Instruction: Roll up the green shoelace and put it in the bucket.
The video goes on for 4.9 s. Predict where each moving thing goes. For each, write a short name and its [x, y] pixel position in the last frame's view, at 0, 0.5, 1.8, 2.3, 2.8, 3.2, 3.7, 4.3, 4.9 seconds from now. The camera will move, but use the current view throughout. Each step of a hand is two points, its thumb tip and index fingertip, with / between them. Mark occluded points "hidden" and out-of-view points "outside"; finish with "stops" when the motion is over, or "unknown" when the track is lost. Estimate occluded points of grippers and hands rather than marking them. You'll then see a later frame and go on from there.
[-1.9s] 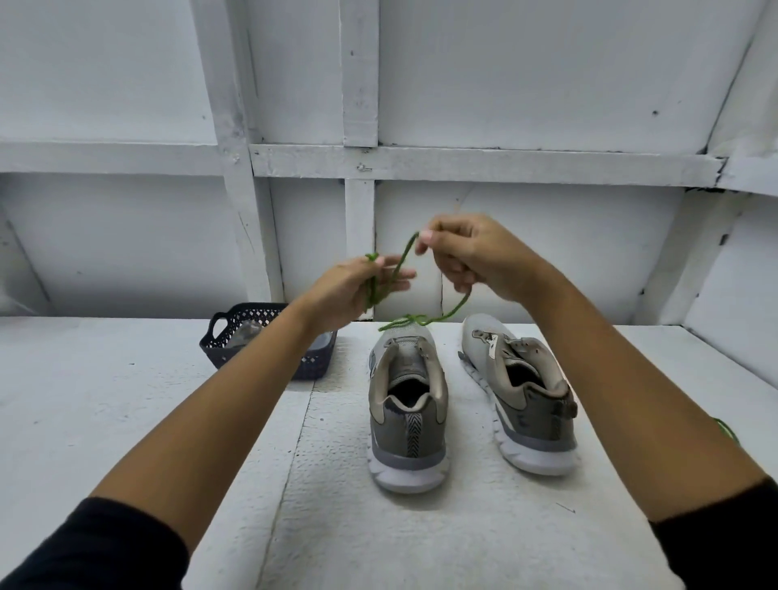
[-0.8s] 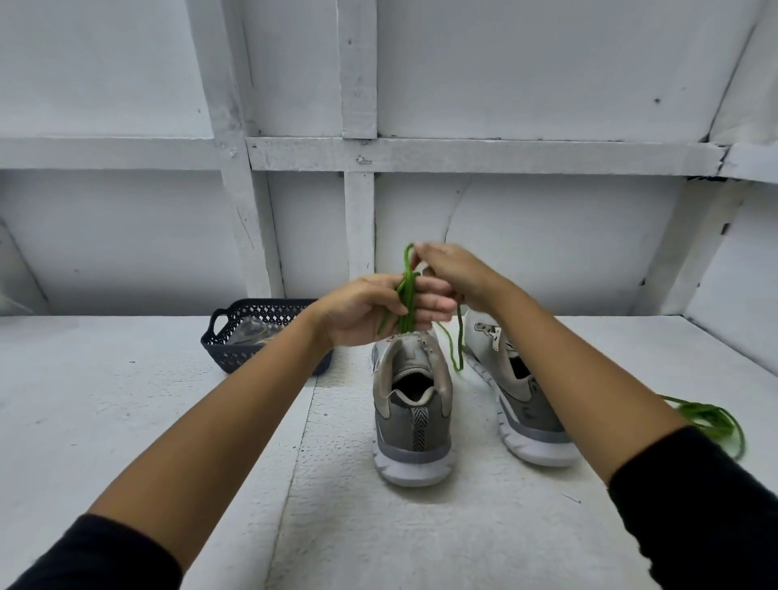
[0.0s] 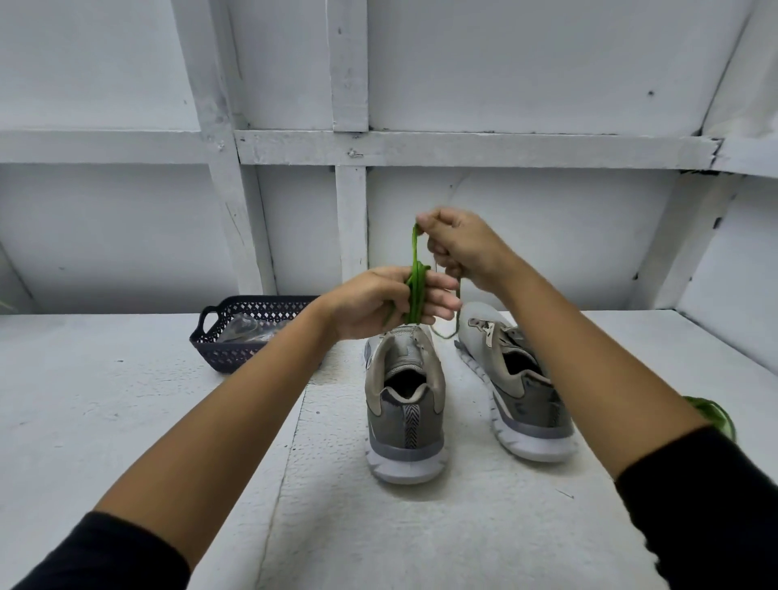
green shoelace: [416, 287] [396, 277] [406, 276] [408, 299] [382, 276] [412, 303] [418, 306] [427, 326] [576, 317]
left hand: [407, 312]/[454, 292] [398, 297]/[426, 277] [406, 287]/[446, 260] [415, 307]/[448, 296] [390, 249]/[411, 250] [435, 272]/[445, 303] [442, 279]/[437, 299] [445, 283]/[434, 308] [566, 298]/[562, 306]
right hand: [417, 215]/[418, 234] [408, 282]/[415, 299] [422, 290]/[414, 303] [411, 231]/[423, 256] [401, 311]/[395, 329] [419, 247]/[428, 260] [431, 267]/[412, 297] [434, 290]/[419, 298] [601, 292]/[580, 283]

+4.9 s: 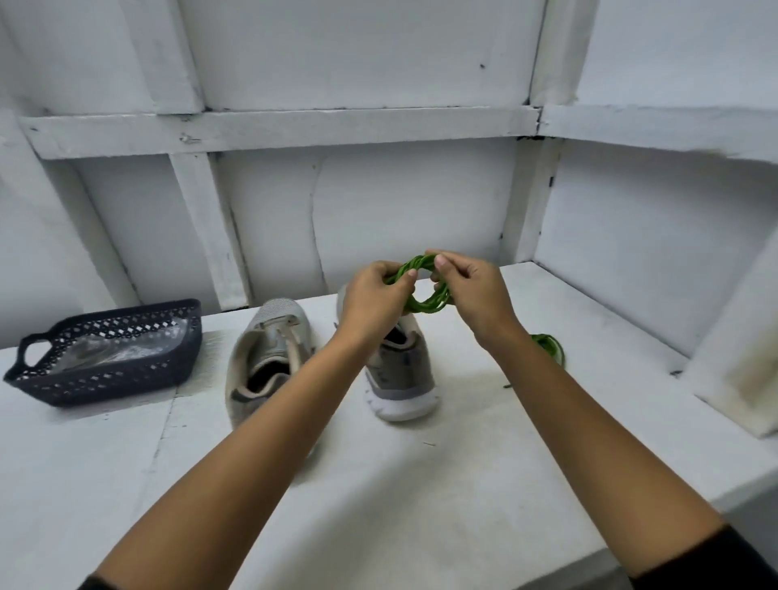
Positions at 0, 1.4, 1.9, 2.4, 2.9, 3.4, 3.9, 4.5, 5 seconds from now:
green shoelace: [423, 283] [536, 346] [538, 344] [561, 352] [640, 450] outside outside outside hidden
green shoelace: [547, 350] [547, 350] [550, 356] [575, 365] [664, 484] outside outside outside hidden
left hand: [411, 267]/[411, 275] [529, 333]/[523, 342] [506, 322]/[502, 328] [513, 347]/[500, 338] [577, 445]/[552, 401] outside outside outside outside
right hand: [439, 257]/[424, 251] [551, 344]/[554, 345] [558, 334]/[551, 327] [580, 340]/[565, 329] [674, 442]/[644, 414] outside outside outside outside

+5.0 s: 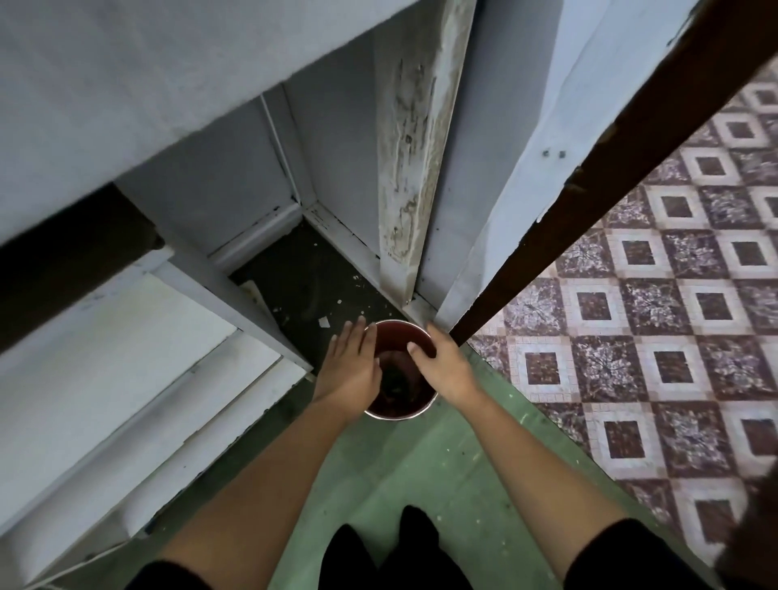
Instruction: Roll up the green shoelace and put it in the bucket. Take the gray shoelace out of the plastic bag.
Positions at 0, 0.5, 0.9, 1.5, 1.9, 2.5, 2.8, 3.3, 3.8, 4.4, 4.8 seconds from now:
left hand: [378, 351]/[370, 315] [396, 290]/[383, 231] [405, 27]/outside unknown
right hand: [407, 342]/[420, 321] [426, 281]/[452, 240] outside unknown

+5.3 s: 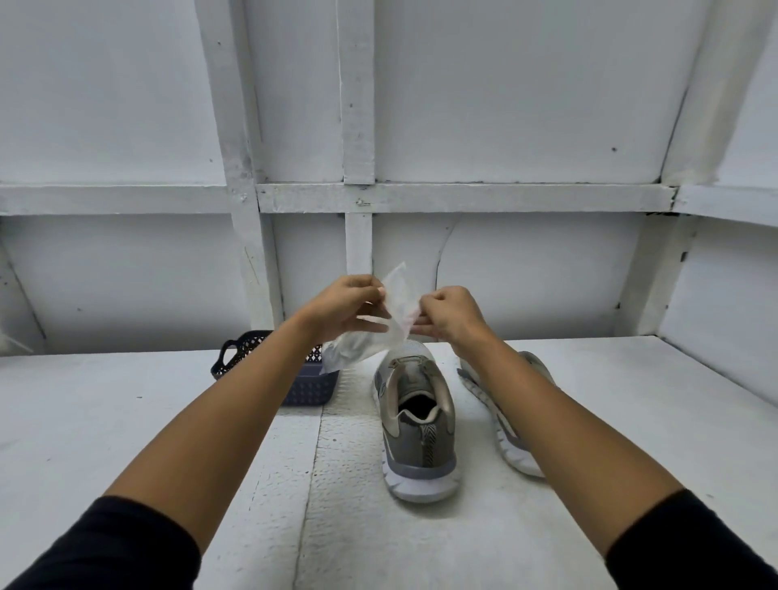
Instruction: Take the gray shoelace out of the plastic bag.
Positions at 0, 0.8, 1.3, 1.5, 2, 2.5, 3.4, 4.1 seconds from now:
clear plastic bag: [379, 320] [421, 332] [447, 321] [451, 316] [448, 296] [440, 315] [457, 309] [457, 304]
gray shoelace: hidden [399, 349] [423, 330] [422, 322] [430, 297] [427, 319] [549, 313] [503, 322]
gray shoelace: hidden [382, 352] [397, 318] [404, 291] [412, 267] [404, 295] [414, 308] [417, 297]
left hand: [383, 294]/[385, 300] [382, 309]/[383, 307] [395, 323]/[392, 327] [400, 292]/[402, 292] [405, 255]/[409, 271] [404, 301]/[412, 298] [409, 303]/[415, 304] [409, 295]/[418, 291]
right hand: [426, 307]/[420, 313] [463, 323]/[438, 310] [477, 323]/[469, 317] [477, 339]/[468, 332] [459, 320]/[452, 324] [438, 325]/[436, 330] [553, 309]/[552, 308] [507, 323]/[492, 316]

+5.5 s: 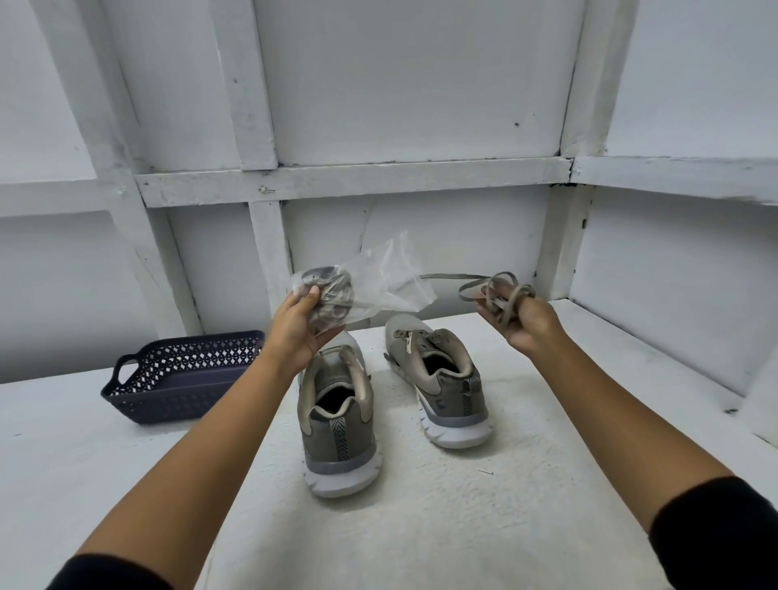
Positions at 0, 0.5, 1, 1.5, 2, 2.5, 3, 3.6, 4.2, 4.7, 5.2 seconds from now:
clear plastic bag: [367, 285] [425, 275] [434, 284] [424, 281] [375, 284] [347, 294] [331, 297] [261, 300] [204, 305] [166, 305] [178, 303]
gray shoelace: [501, 296] [528, 363] [515, 378] stops
gray shoelace: [326, 297] [385, 284] [393, 289] [386, 286] [341, 281] [317, 293] [312, 298] [297, 289] [284, 330] [336, 314] [309, 343]
left hand: [321, 289]/[326, 286] [371, 279]/[377, 277] [378, 283]/[383, 281] [370, 279]/[376, 276] [325, 271]/[333, 276] [301, 284]/[309, 283] [309, 306]/[315, 281] [217, 303]/[226, 292] [159, 302]/[167, 290] [112, 313]/[113, 301] [124, 309]/[124, 299]
right hand: [496, 287]/[491, 289] [526, 362]/[522, 359] [525, 371]/[499, 358] [472, 273]/[463, 273] [411, 301]/[387, 295] [365, 305]/[358, 299] [329, 284]/[329, 307] [338, 273]/[334, 271] [270, 318]/[282, 330] [338, 288]/[336, 296] [300, 304]/[304, 309]

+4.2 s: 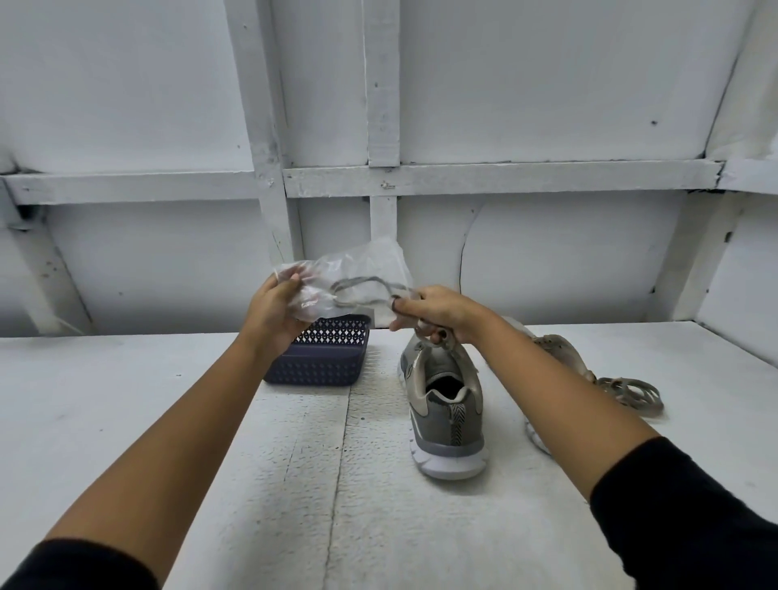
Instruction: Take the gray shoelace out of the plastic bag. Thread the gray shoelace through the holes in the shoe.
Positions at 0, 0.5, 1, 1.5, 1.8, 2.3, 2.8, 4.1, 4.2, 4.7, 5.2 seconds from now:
clear plastic bag: [346, 283] [313, 280] [324, 279] [318, 266] [354, 280] [344, 283] [309, 323] [321, 342] stops
gray shoelace: [413, 314] [457, 305] [432, 329] [442, 361] [442, 351] [442, 351] [442, 351] [442, 351] [442, 351] [457, 321] [471, 286]
left hand: [301, 279]/[309, 269] [265, 284]/[268, 274] [274, 281]/[277, 272] [269, 274]/[268, 266] [303, 278]/[310, 269] [305, 288]/[279, 260] [270, 315]/[271, 306] [345, 312]/[352, 294] [366, 317]/[386, 296] [421, 319]/[421, 328] [352, 260]/[364, 268]
right hand: [391, 303]/[399, 316] [452, 282]/[451, 289] [416, 293]/[420, 298] [425, 325]/[428, 340] [440, 248]/[420, 287] [412, 277]/[415, 257] [373, 325]/[363, 325] [386, 310]/[384, 314] [422, 317]/[405, 321] [461, 309]/[452, 313] [494, 251]/[477, 254]

